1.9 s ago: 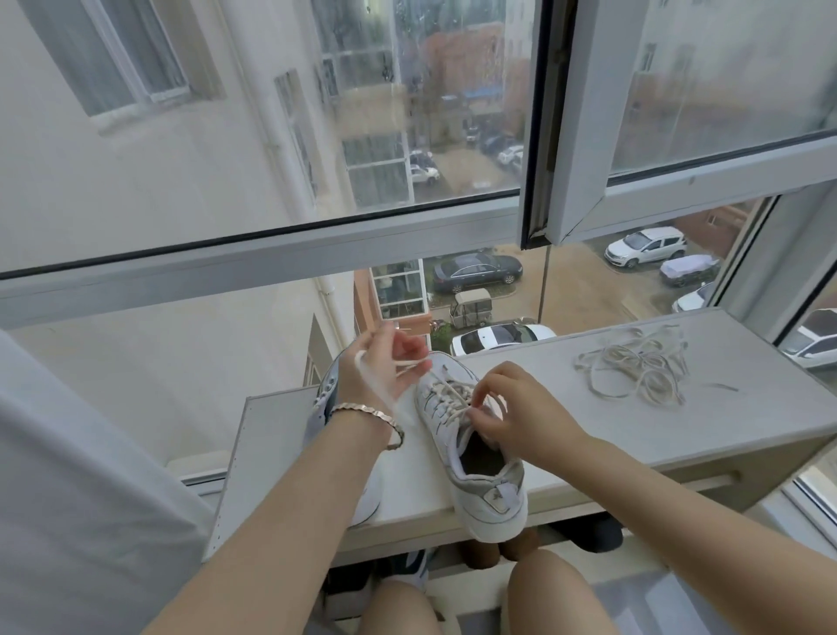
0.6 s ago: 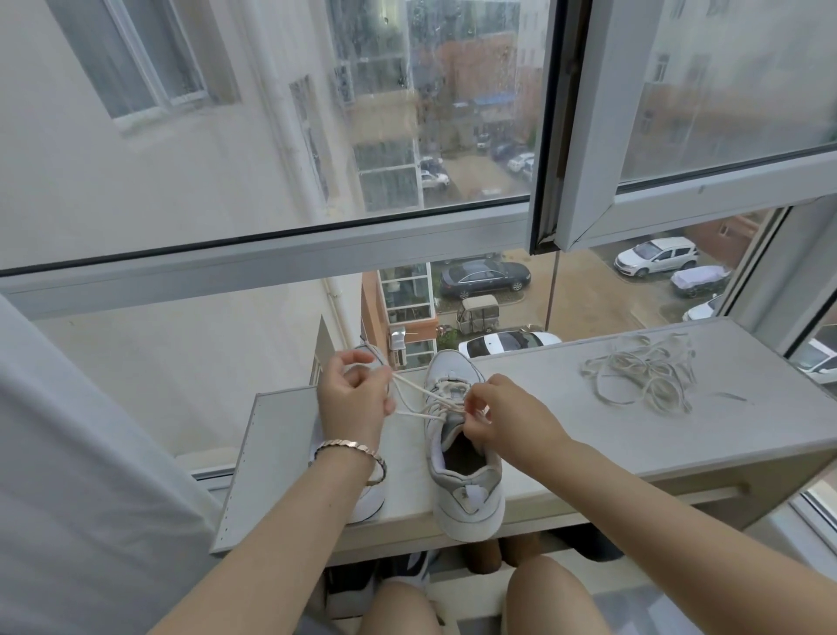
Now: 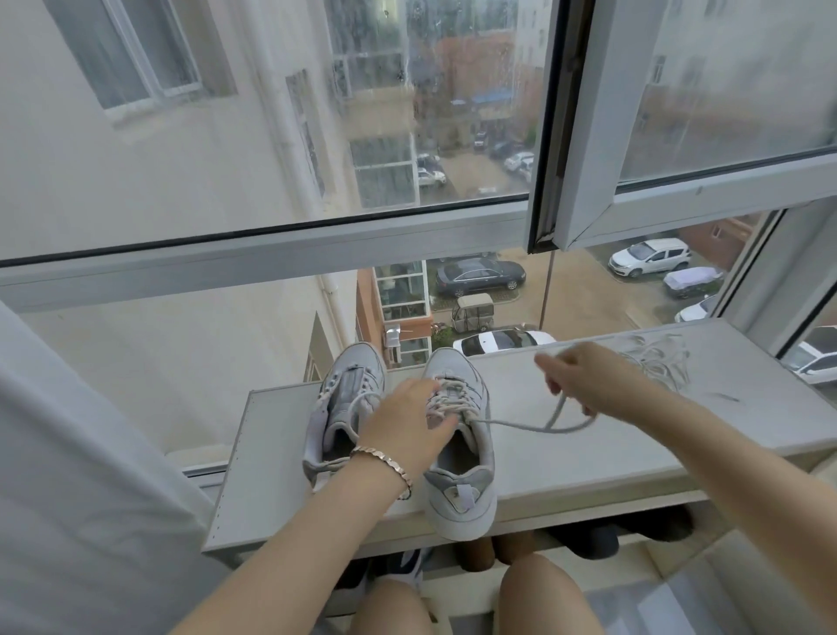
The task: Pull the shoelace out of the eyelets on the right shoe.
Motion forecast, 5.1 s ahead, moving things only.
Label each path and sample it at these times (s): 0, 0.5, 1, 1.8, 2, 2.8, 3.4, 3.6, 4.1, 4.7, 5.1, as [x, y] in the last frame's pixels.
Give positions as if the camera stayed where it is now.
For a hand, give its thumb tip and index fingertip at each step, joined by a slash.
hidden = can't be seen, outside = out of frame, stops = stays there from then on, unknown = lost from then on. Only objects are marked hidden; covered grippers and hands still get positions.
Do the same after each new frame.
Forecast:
white and grey sneaker: [459, 444] [455, 445] [459, 444] [473, 445] [474, 444] [480, 445] [478, 446] [478, 446] [476, 445] [469, 445] [466, 443]
white shoelace: [510, 419] [496, 450] [471, 413] [487, 409] [491, 397] [498, 400] [491, 414] [486, 410] [485, 403] [490, 407] [494, 407]
left hand: [454, 404]/[442, 373] [448, 424]/[436, 399] [454, 428]/[445, 403] [462, 425]/[453, 399] [462, 428]/[456, 403] [465, 428]/[462, 404] [464, 421]/[460, 403] [460, 416]/[458, 397] [454, 406]/[460, 389] [441, 409]/[450, 390] [433, 408]/[444, 394]
right hand: [534, 352]/[555, 393] [426, 407]/[425, 400] [466, 376]/[461, 377] [458, 374]/[490, 396] [493, 329]/[509, 338] [492, 330]/[486, 344] [488, 392]/[495, 399] [477, 415]/[492, 404] [488, 404]/[491, 399] [496, 382]/[497, 376] [503, 363]/[511, 370]

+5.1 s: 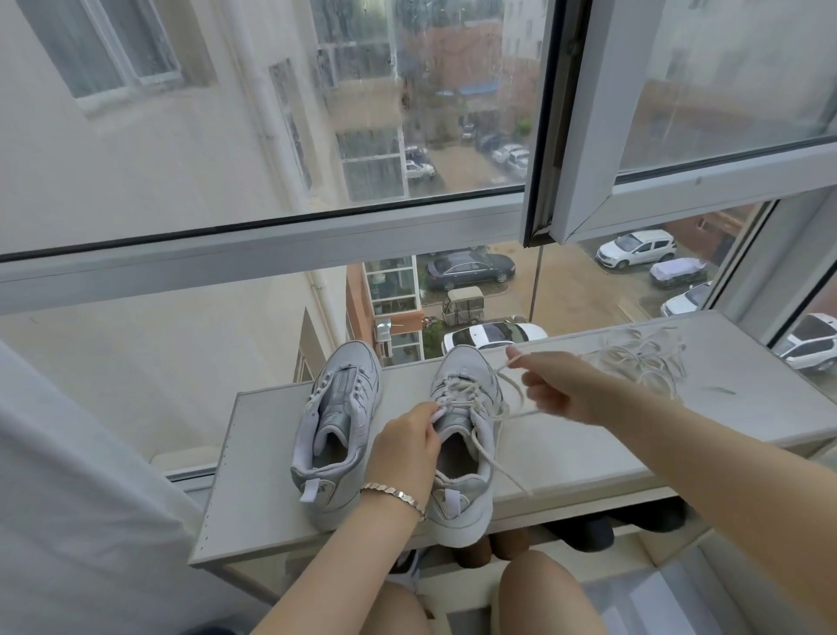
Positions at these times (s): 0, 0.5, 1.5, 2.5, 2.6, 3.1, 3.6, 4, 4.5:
white and grey sneaker: [463, 444] [460, 449] [460, 450] [458, 459] [458, 459] [461, 461] stops
white shoelace: [492, 406] [501, 395] [457, 414] [459, 419] [456, 416] [467, 410] [454, 417] [473, 408] [455, 422]
left hand: [429, 409]/[439, 393] [429, 418]/[437, 401] [429, 419]/[436, 398] [434, 421]/[440, 399] [434, 421]/[442, 399] [431, 424]/[439, 401] [437, 424]/[445, 399] stops
right hand: [500, 361]/[508, 368] [552, 341]/[569, 369] [443, 402]/[444, 400] [431, 401]/[452, 416] [435, 417]/[450, 424] [466, 376]/[467, 379] [439, 412]/[422, 403] [469, 365]/[465, 364] [444, 410]/[444, 416]

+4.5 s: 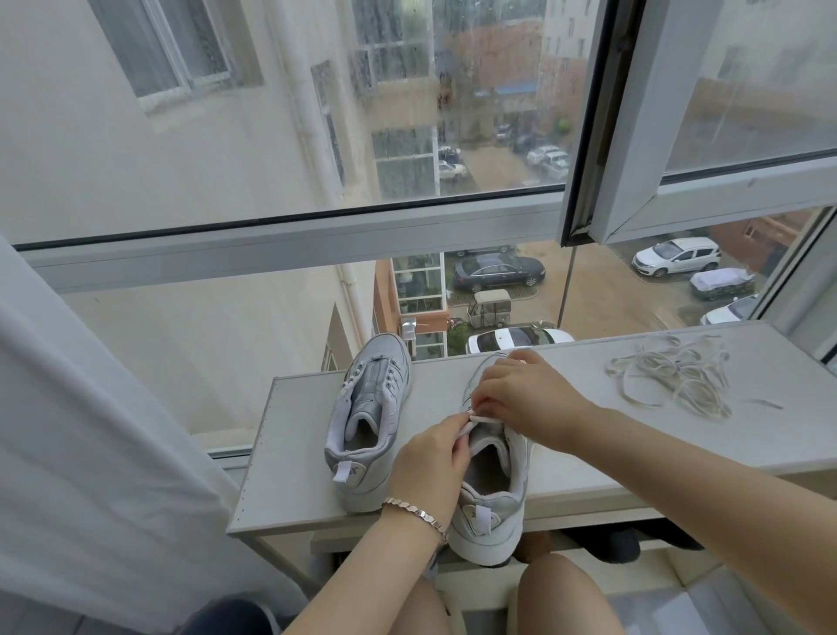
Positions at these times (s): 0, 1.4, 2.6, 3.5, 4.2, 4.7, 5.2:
white shoelace: [484, 416] [504, 410] [504, 408] [526, 392] [518, 397] [521, 398] [503, 397]
left hand: [470, 418]/[476, 395] [469, 419]/[475, 396] [465, 413]/[479, 391] [469, 399]/[485, 378] [440, 408]/[458, 396] [514, 432]/[495, 428] [512, 437]/[504, 440]
right hand: [473, 404]/[473, 410] [503, 411]/[511, 413] [505, 398]/[509, 406] [540, 355]/[565, 362] [542, 374]/[542, 363] [521, 395]/[534, 437] [493, 413]/[505, 418]

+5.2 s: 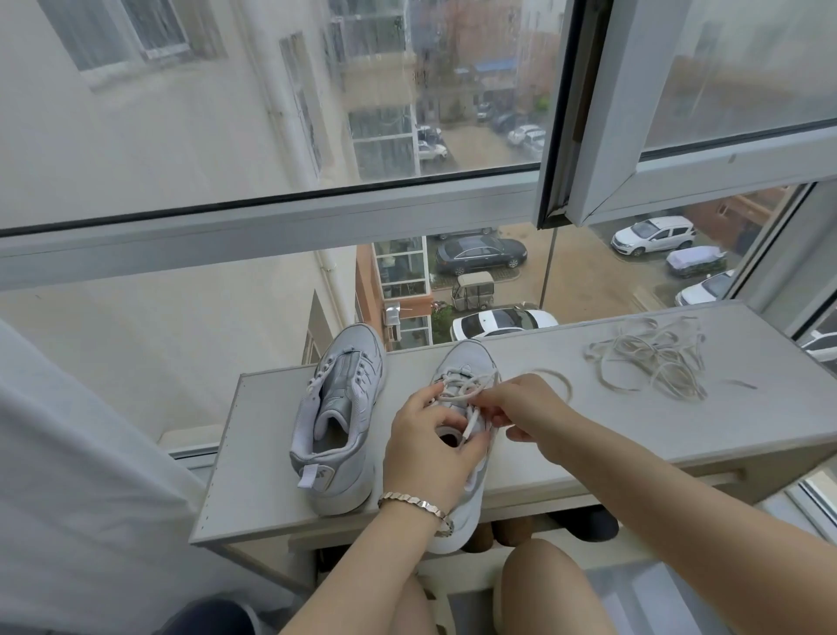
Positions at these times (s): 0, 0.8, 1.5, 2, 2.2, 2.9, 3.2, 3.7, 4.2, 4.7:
white shoelace: [479, 389] [471, 400] [481, 409] [491, 404] [497, 400] [504, 396] [504, 395] [487, 403] [520, 375] [489, 403]
right hand: [468, 405]/[480, 411] [449, 376]/[445, 377] [456, 379]/[467, 387] [478, 371]/[472, 389] [493, 371]/[489, 368] [525, 316]/[491, 356] [554, 307]/[547, 344] [464, 388]/[453, 378] [543, 315]/[541, 321] [467, 374]/[454, 378]

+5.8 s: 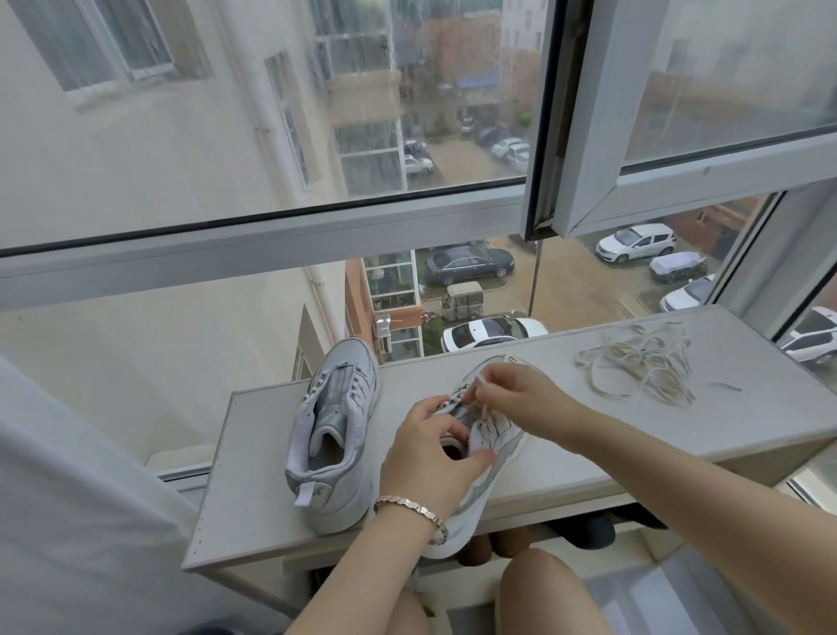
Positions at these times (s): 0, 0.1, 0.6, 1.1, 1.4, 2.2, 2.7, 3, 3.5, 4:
white shoelace: [489, 412] [487, 399] [501, 417] [505, 422] [505, 417] [506, 416] [506, 415] [504, 414] [524, 411] [536, 405]
left hand: [493, 447]/[478, 443] [493, 449]/[478, 444] [482, 445]/[468, 442] [476, 467]/[471, 440] [482, 447]/[478, 430] [480, 455]/[481, 431] [474, 481]/[478, 446] [470, 464]/[472, 440] [473, 437]/[476, 419] [465, 435]/[465, 418]
right hand: [473, 384]/[476, 406] [499, 372]/[502, 397] [480, 399]/[489, 406] [475, 414]/[499, 414] [490, 405]/[507, 424] [520, 402]/[527, 389] [508, 375]/[536, 380] [511, 372]/[515, 377] [551, 342]/[570, 366] [586, 357]/[604, 376]

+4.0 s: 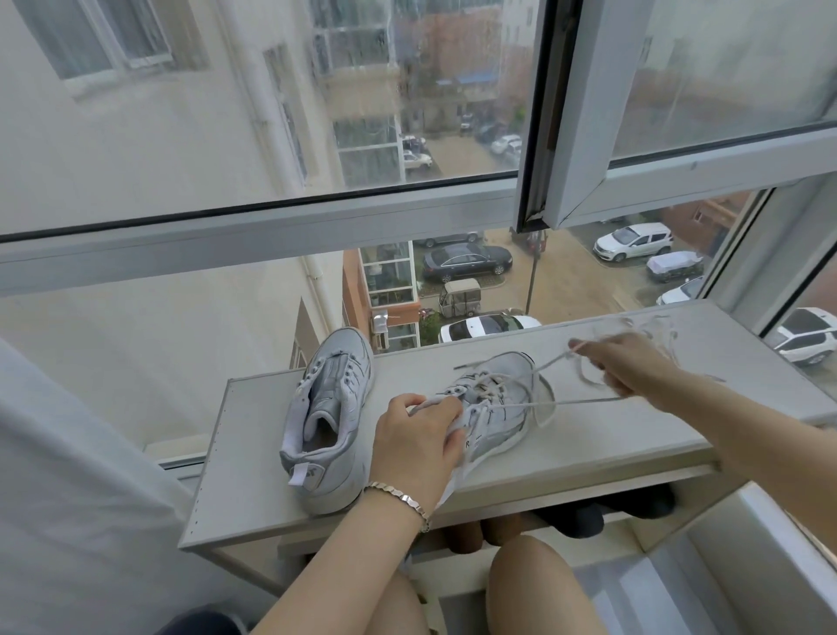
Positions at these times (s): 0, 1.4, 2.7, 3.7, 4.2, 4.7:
white shoelace: [526, 393] [503, 405] [505, 403] [508, 390] [513, 382] [511, 391]
left hand: [456, 419]/[456, 404] [468, 435]/[458, 415] [468, 437]/[465, 414] [467, 436]/[465, 412] [471, 435]/[469, 412] [471, 436]/[471, 415]
right hand: [575, 347]/[591, 364] [488, 374]/[487, 380] [484, 374]/[503, 365] [503, 313]/[512, 330] [525, 357]/[519, 335] [509, 382]/[502, 393]

